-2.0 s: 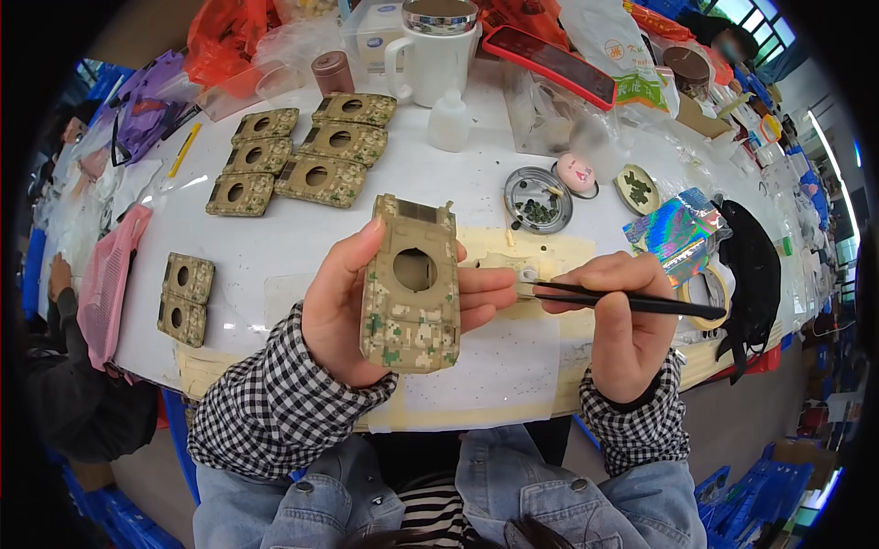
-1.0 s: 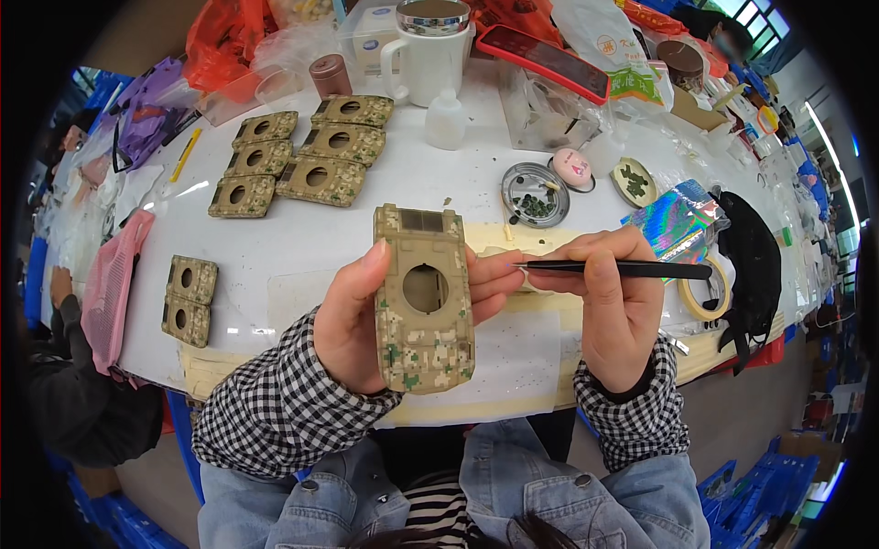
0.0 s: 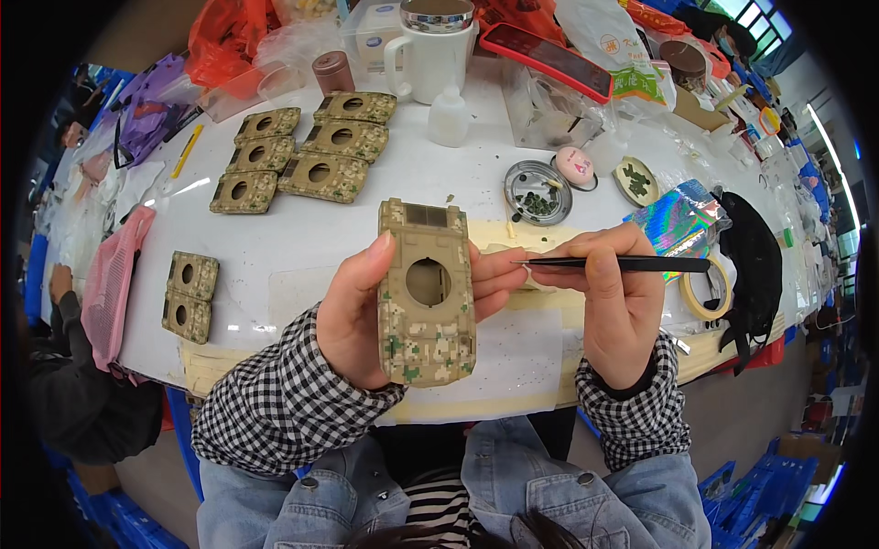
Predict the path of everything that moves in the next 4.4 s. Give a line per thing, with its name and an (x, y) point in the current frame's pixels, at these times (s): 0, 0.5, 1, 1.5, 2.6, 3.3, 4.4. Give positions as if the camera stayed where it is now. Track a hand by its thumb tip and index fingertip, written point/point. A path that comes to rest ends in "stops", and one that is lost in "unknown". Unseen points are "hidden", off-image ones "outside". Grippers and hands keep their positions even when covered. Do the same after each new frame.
camouflage model tank hull: (426, 291) (446, 257) (441, 250) hidden hidden hidden hidden
black tweezers: (618, 262) (631, 297) (607, 303) (602, 303) stops
left hand: (373, 217)/(489, 242) (381, 206)/(475, 213) (379, 204)/(471, 205) unknown
right hand: (598, 250)/(578, 253) (607, 286)/(586, 278) (550, 300)/(542, 281) (541, 302)/(534, 279) (541, 304)/(536, 283) stops

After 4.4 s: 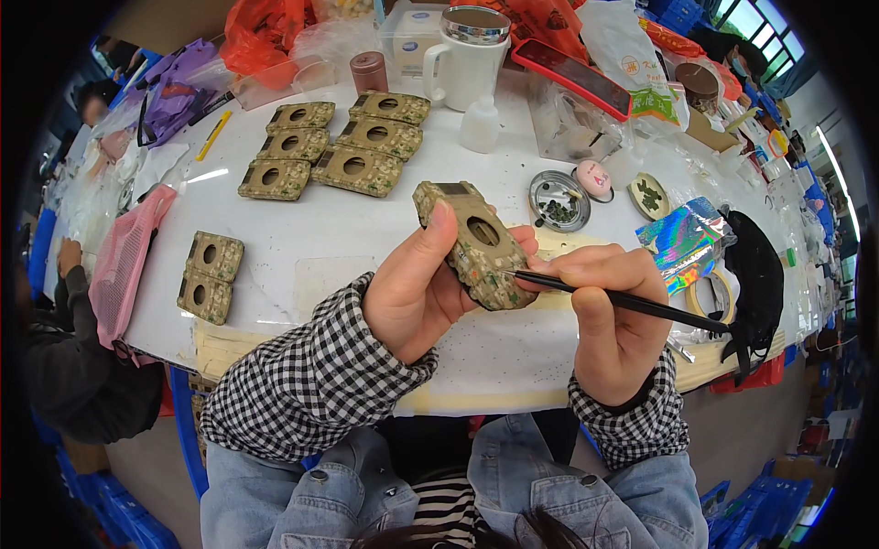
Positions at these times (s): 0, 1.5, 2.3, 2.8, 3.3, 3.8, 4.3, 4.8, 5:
camouflage model tank hull: hidden (478, 244) (461, 258) (432, 265) (431, 263) (433, 260) (399, 249) (193, 353) (196, 350)
black tweezers: (621, 296) (593, 347) (639, 311) (619, 307) (596, 328) (619, 314) (649, 260) stops
right hand: (565, 297)/(564, 277) (522, 337)/(540, 297) (584, 309)/(608, 267) (557, 299)/(577, 271) (536, 308)/(554, 280) (562, 301)/(583, 269) (628, 246)/(617, 220) stops

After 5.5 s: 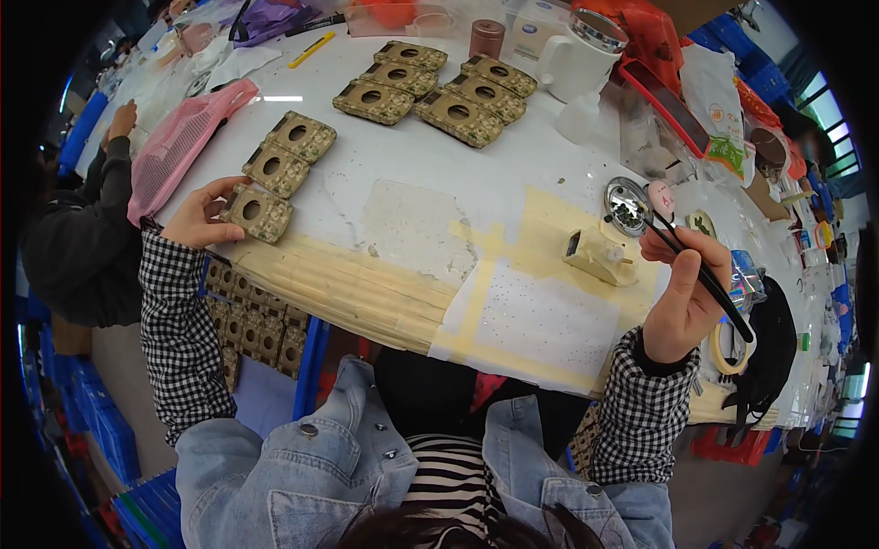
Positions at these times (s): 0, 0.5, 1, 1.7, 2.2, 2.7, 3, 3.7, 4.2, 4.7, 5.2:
black tweezers: (702, 272) (664, 299) (665, 285) (680, 264) (678, 260) (683, 258) (697, 265) (693, 266) (694, 260) (707, 276) (691, 289)
camouflage model tank hull: (459, 117) (459, 117) (459, 117) (459, 117) (459, 117) (459, 117) (459, 117) (459, 117) (459, 117) (485, 141) (619, 236)
left hand: (241, 236)/(246, 183) (426, 244)/(433, 203) (549, 272)/(561, 257) (530, 250)/(544, 254) (440, 306)/(445, 317) (358, 339)/(353, 334) (348, 337)/(350, 324) (400, 345)/(446, 355) (443, 152)/(451, 124) (468, 171)/(469, 142) (574, 248)/(625, 208)
right hand: (686, 252)/(680, 232) (625, 295)/(630, 268) (626, 274)/(624, 271) (675, 249)/(648, 252) (677, 246)/(649, 251) (694, 247)/(658, 234) (697, 239)/(670, 221) (688, 234)/(662, 224) (688, 231)/(663, 222) (707, 247)/(681, 223) (601, 285)/(674, 261)

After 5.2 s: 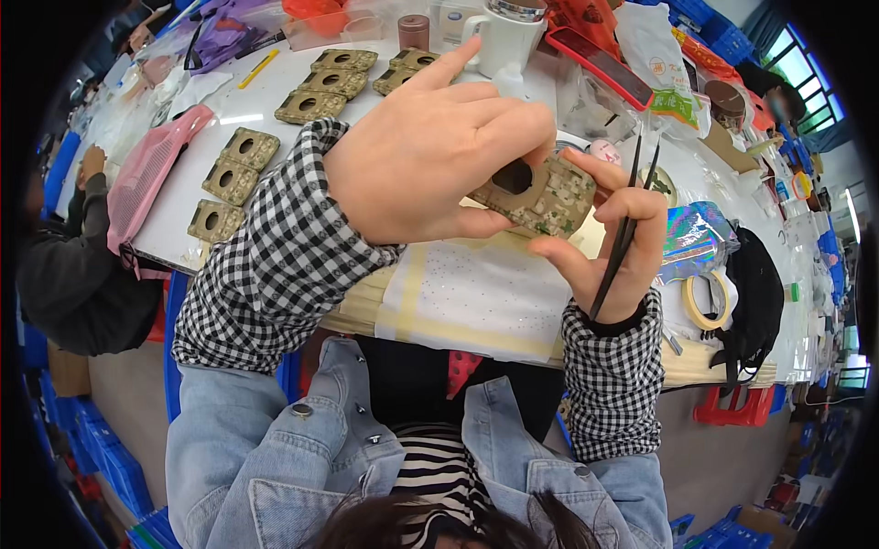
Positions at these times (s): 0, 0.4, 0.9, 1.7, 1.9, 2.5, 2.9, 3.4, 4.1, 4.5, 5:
black tweezers: (625, 231) (644, 232) (656, 230) (624, 243) (668, 232) (610, 216) (608, 214) (650, 220) (623, 258) (592, 529) (318, 304)
camouflage model tank hull: (533, 188) (549, 155) (484, 126) (496, 155) (505, 166) (510, 174) (508, 172) (506, 168) (487, 144) (480, 136) (483, 136)
thin glue applicator with taped handle: (558, 216) (558, 216) (558, 216) (579, 207) (613, 177) (558, 172) (556, 173) (608, 180) hidden hidden hidden
left hand: (489, 208)/(522, 155) (539, 190)/(527, 102) (454, 109)/(499, 112) (465, 125)/(509, 140) (473, 133)/(518, 148) (483, 139)/(526, 155) unknown
right hand: (523, 240)/(599, 204) (563, 226)/(634, 205) (629, 198)/(621, 197) (590, 219)/(600, 202) (611, 191)/(624, 172) (563, 179)/(567, 167) (560, 179)/(566, 169) (615, 182)/(612, 173) (566, 248)/(595, 231) (494, 523)/(458, 474) (513, 453)/(450, 409)

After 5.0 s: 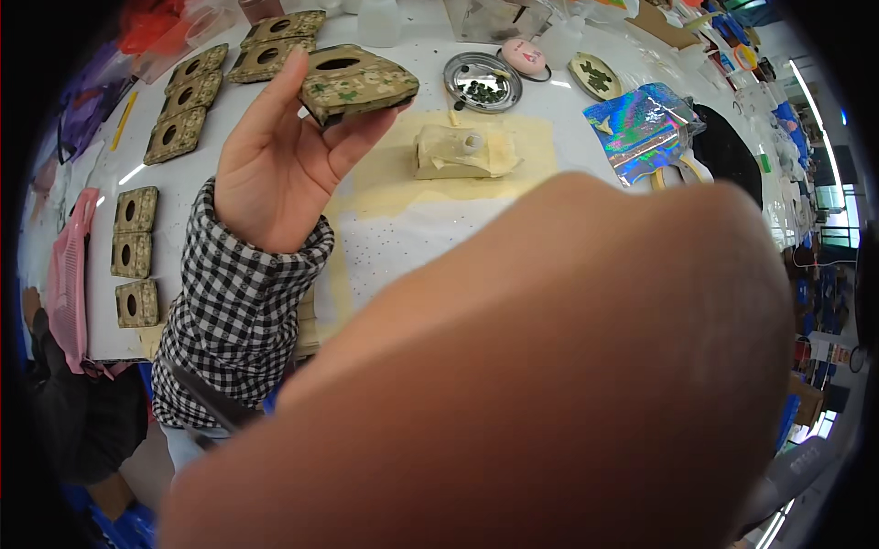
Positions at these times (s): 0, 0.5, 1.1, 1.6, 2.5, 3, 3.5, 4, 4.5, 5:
black tweezers: (220, 405) (211, 484) outside (597, 533) (516, 250) (493, 217) stops
camouflage model tank hull: (352, 82) (345, 83) (347, 88) (342, 87) (368, 84) (363, 88) (357, 90) (351, 92) (331, 97) (354, 91)
left hand: (289, 61)/(356, 54) (281, 62)/(352, 52) (286, 69)/(354, 61) (287, 67)/(360, 58) (308, 62)/(373, 57) (316, 64)/(363, 62) unknown
right hand: (508, 488)/(419, 455) (572, 498)/(429, 486) (663, 536)/(552, 542) outside (469, 270)/(458, 236) (439, 237)/(436, 230) (436, 233)/(434, 229) (435, 235)/(432, 231) (440, 233)/(438, 232) (442, 234)/(438, 233)

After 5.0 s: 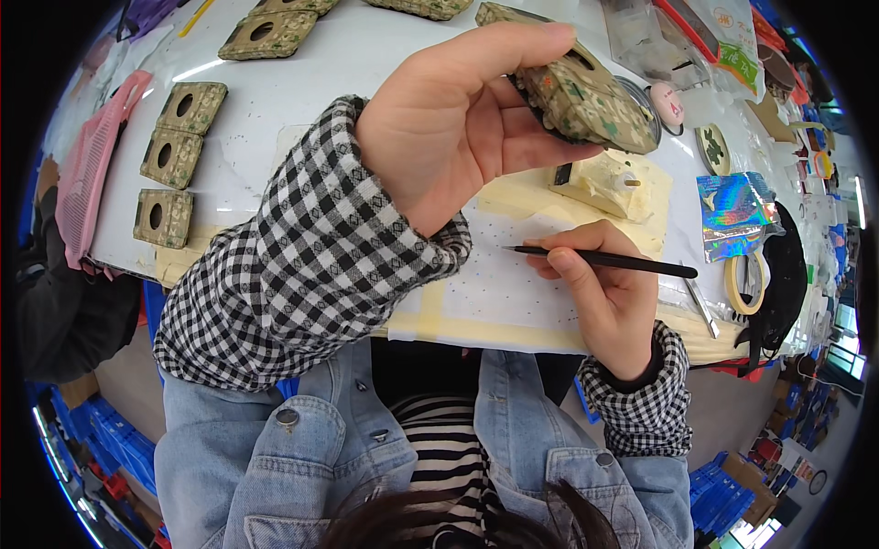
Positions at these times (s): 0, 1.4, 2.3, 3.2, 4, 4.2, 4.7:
black tweezers: (606, 258) (787, 205) (763, 133) stops
camouflage model tank hull: (575, 80) (575, 111) (568, 109) (567, 107) (566, 106) (566, 107) hidden
left hand: (538, 11)/(588, 48) (556, 53)/(587, 75) (567, 52)/(576, 77) (571, 53)/(574, 76) stops
right hand: (558, 255)/(549, 251) (773, 187)/(728, 161) (750, 104)/(696, 112) (741, 114)/(691, 113) stops

